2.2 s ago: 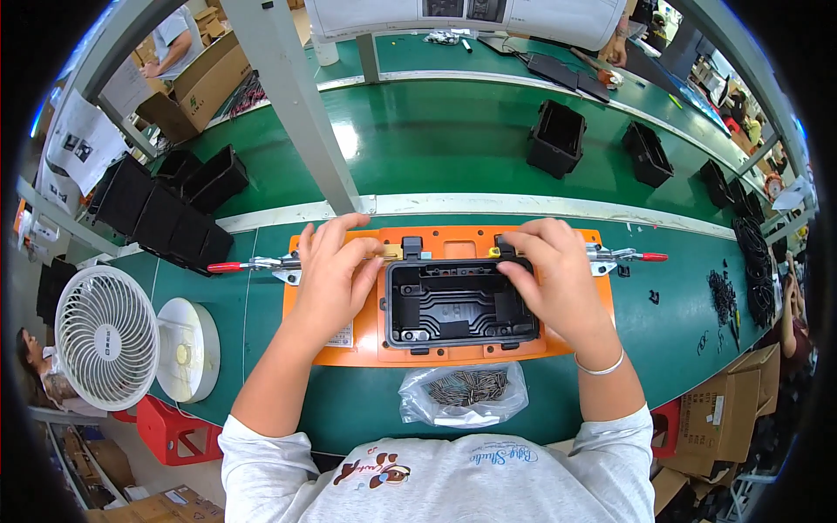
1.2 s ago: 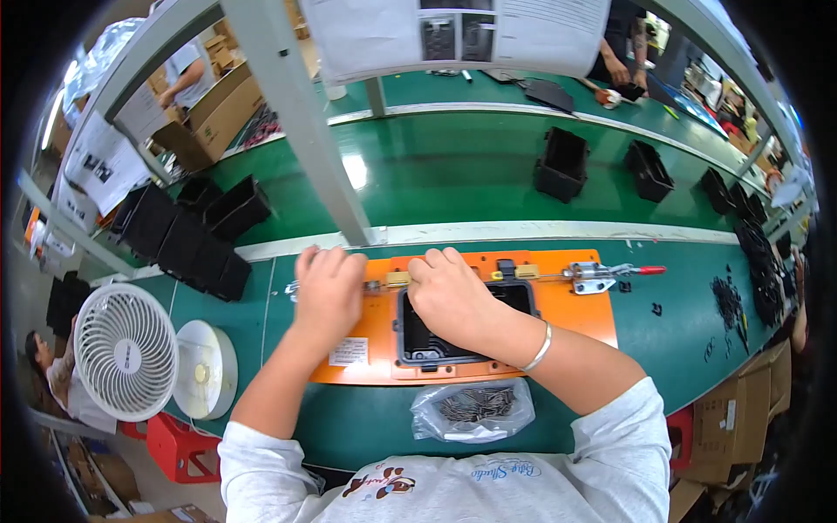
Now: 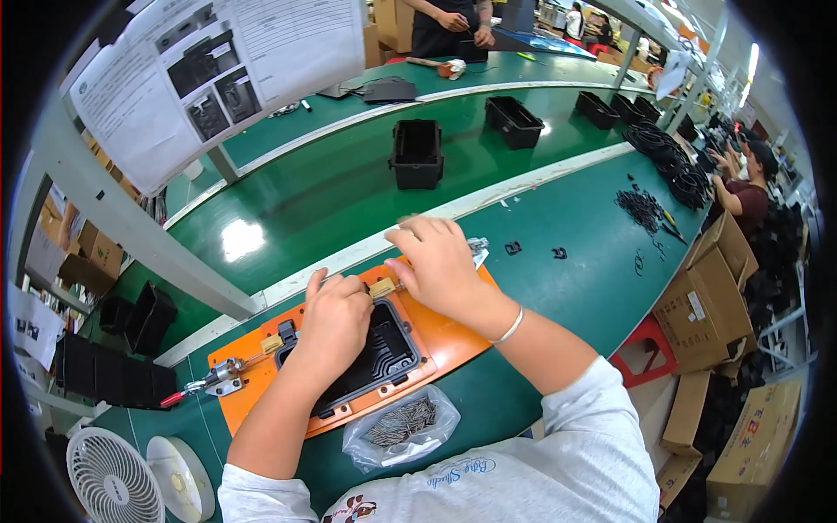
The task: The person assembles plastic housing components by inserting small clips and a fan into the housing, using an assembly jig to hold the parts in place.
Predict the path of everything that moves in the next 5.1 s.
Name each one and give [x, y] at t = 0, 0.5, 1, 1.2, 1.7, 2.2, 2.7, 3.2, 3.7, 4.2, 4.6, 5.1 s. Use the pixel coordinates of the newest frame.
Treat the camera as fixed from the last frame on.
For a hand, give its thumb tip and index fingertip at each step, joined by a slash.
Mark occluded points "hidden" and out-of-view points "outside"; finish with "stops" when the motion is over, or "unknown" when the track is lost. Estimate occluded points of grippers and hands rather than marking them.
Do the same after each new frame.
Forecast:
black plastic housing: [360, 353] [343, 359] [282, 388] [270, 395] [290, 304] [185, 240] stops
black plastic housing: [149, 318] [149, 318] [149, 318] [149, 318] [149, 318] [149, 318] [151, 316] [133, 295] [45, 340] [52, 337] stops
red-handled toggle clamp: [468, 248] [484, 239] [492, 240] stops
left hand: [365, 309]/[367, 304] [296, 378]/[272, 384] [281, 384]/[267, 391] [284, 372]/[267, 375] [275, 311]/[285, 306] [303, 232]/[306, 239] [192, 298]/[169, 287] [147, 306]/[136, 310] [39, 344]/[32, 353] [45, 347]/[37, 353] [47, 353]/[35, 355] [159, 393]/[162, 395]
right hand: [391, 258]/[397, 245] [468, 248]/[498, 242] [398, 367]/[434, 358] [380, 403]/[414, 401] [440, 308]/[448, 285] [451, 300]/[458, 266] [397, 328]/[397, 302] [397, 326]/[396, 300] [404, 339]/[399, 305] [398, 337]/[396, 301] [402, 342]/[397, 303] [409, 338]/[402, 295]

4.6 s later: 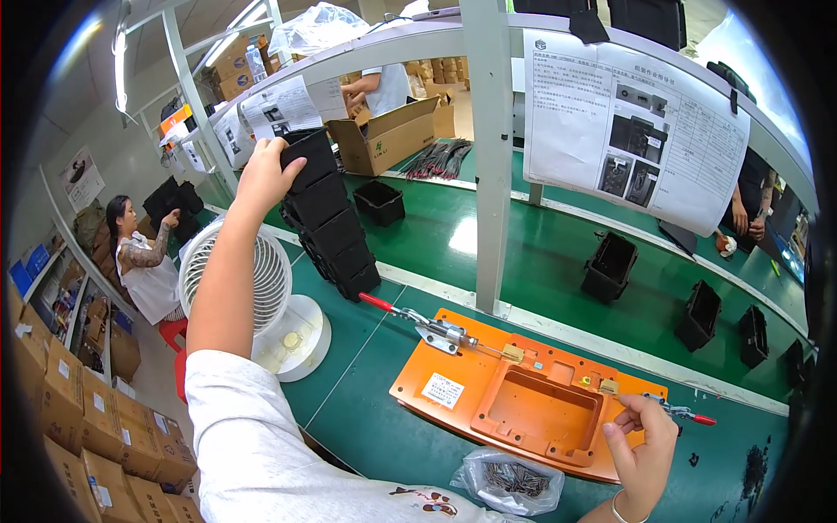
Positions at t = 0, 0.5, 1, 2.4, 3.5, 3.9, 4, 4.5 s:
black plastic housing: [306, 157] [302, 155] [297, 155] [274, 158] [287, 163] stops
stack of black plastic housings: [335, 237] [335, 237] [332, 233] [314, 228] [378, 251] stops
black plastic housing: [378, 203] [378, 203] [378, 203] [378, 203] [404, 201] [400, 212] [401, 218] [352, 216]
left hand: [300, 158]/[283, 145] [353, 279]/[352, 282] [350, 273]/[352, 281] [327, 271]/[333, 269] [420, 228]/[408, 216] [387, 227]/[384, 213] [390, 223]/[389, 214] [323, 227]/[333, 200]
right hand: [604, 427]/[624, 402] [609, 429]/[632, 399] [606, 422]/[626, 395] [597, 423]/[616, 390] [493, 460]/[518, 440] [484, 455]/[505, 439] [484, 450]/[505, 436] [695, 443]/[704, 453]

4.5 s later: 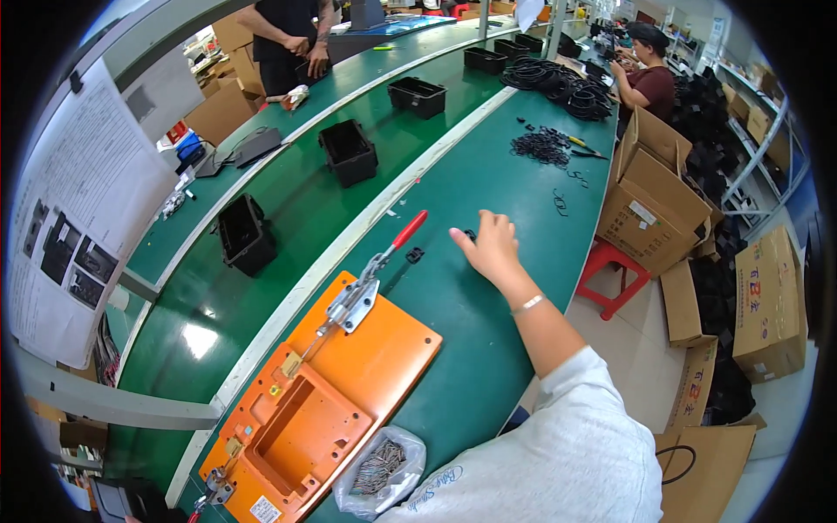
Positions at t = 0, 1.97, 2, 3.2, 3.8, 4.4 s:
black plastic housing: [128, 501] [287, 427] [290, 435] [297, 437] stops
small black plastic clip: [468, 235] [356, 436] [355, 436] [290, 452] [244, 468] [218, 465]
small black plastic clip: [415, 255] hidden hidden [289, 461] [285, 372] [289, 366]
left hand: outside/[116, 507] [319, 471]/[300, 463] [322, 471]/[301, 463] [313, 460]/[291, 454] [256, 465]/[234, 458] [223, 464]/[214, 451]
right hand: [449, 233]/[471, 220] [327, 375]/[344, 424] [326, 375]/[342, 424] [291, 456]/[277, 424] [296, 373]/[283, 357] [292, 363]/[287, 357]

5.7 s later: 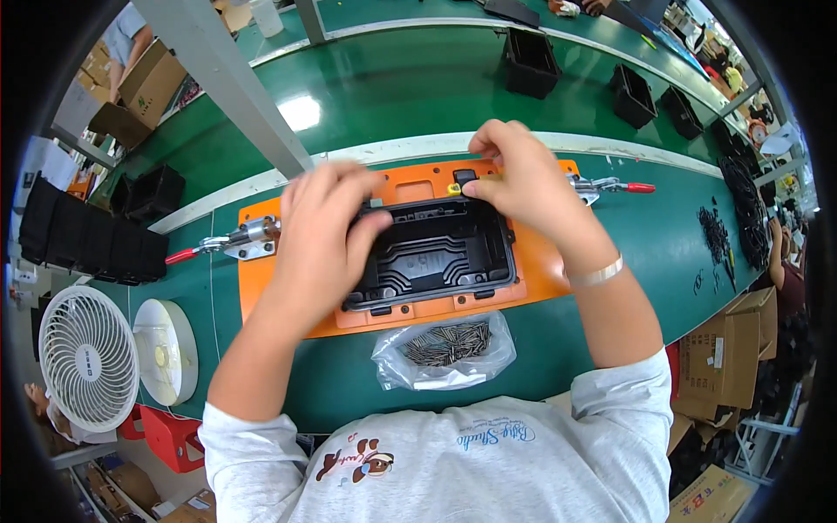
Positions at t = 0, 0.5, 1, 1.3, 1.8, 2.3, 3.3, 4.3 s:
black plastic housing: [429, 255] [429, 255] [429, 255] [429, 255] [408, 259] [419, 257] [435, 250] [431, 257]
red-handled toggle clamp: [608, 184] [608, 184] [608, 184] [608, 184] [608, 184] [608, 184] [604, 195] [583, 187]
left hand: [373, 225]/[380, 194] [434, 365]/[437, 355] [384, 344]/[396, 332] [319, 237]/[314, 230] [319, 223]/[314, 207] [160, 261]/[176, 254] [354, 218]/[358, 201] [410, 211]/[404, 197]
right hand: [480, 184]/[485, 159] [483, 357]/[480, 354] [501, 196]/[500, 189] [497, 207]/[493, 186] [424, 233]/[418, 203] [366, 238]/[366, 230] [664, 173]/[652, 177] [589, 136]/[590, 123]

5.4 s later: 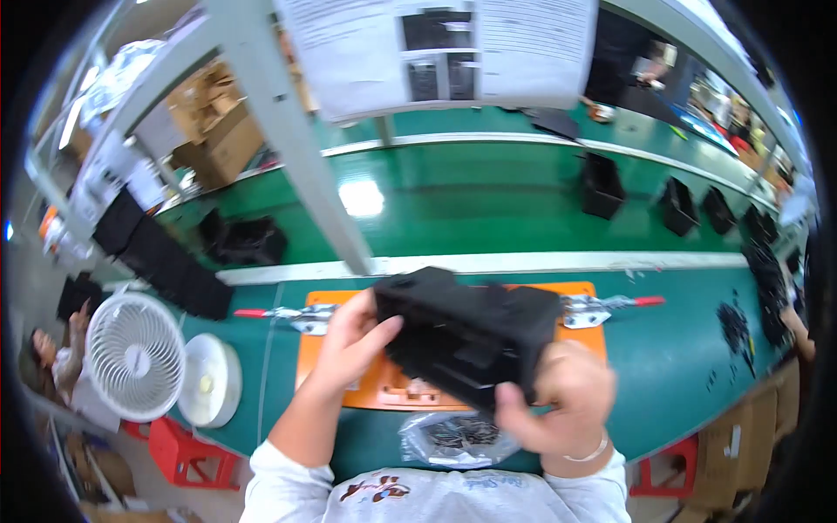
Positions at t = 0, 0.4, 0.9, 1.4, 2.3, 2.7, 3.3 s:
black plastic housing: [464, 337] [490, 205] [487, 184] stops
black plastic housing: [252, 242] [252, 242] [251, 234] [248, 220] [431, 365] [445, 356] [439, 358]
black plastic housing: [213, 231] [213, 231] [213, 231] [213, 231] [213, 231] [227, 231] [267, 261]
left hand: [408, 314]/[401, 310] [464, 210]/[462, 218] [312, 231]/[301, 224] [254, 237]/[236, 253] [301, 257]/[289, 244] [249, 248]/[233, 239] [303, 247]/[300, 243]
right hand: [509, 383]/[546, 394] [644, 325]/[651, 294] [605, 327]/[618, 292] [548, 359]/[567, 323] [457, 406]/[467, 371] [454, 422]/[481, 391] [448, 428]/[457, 385]

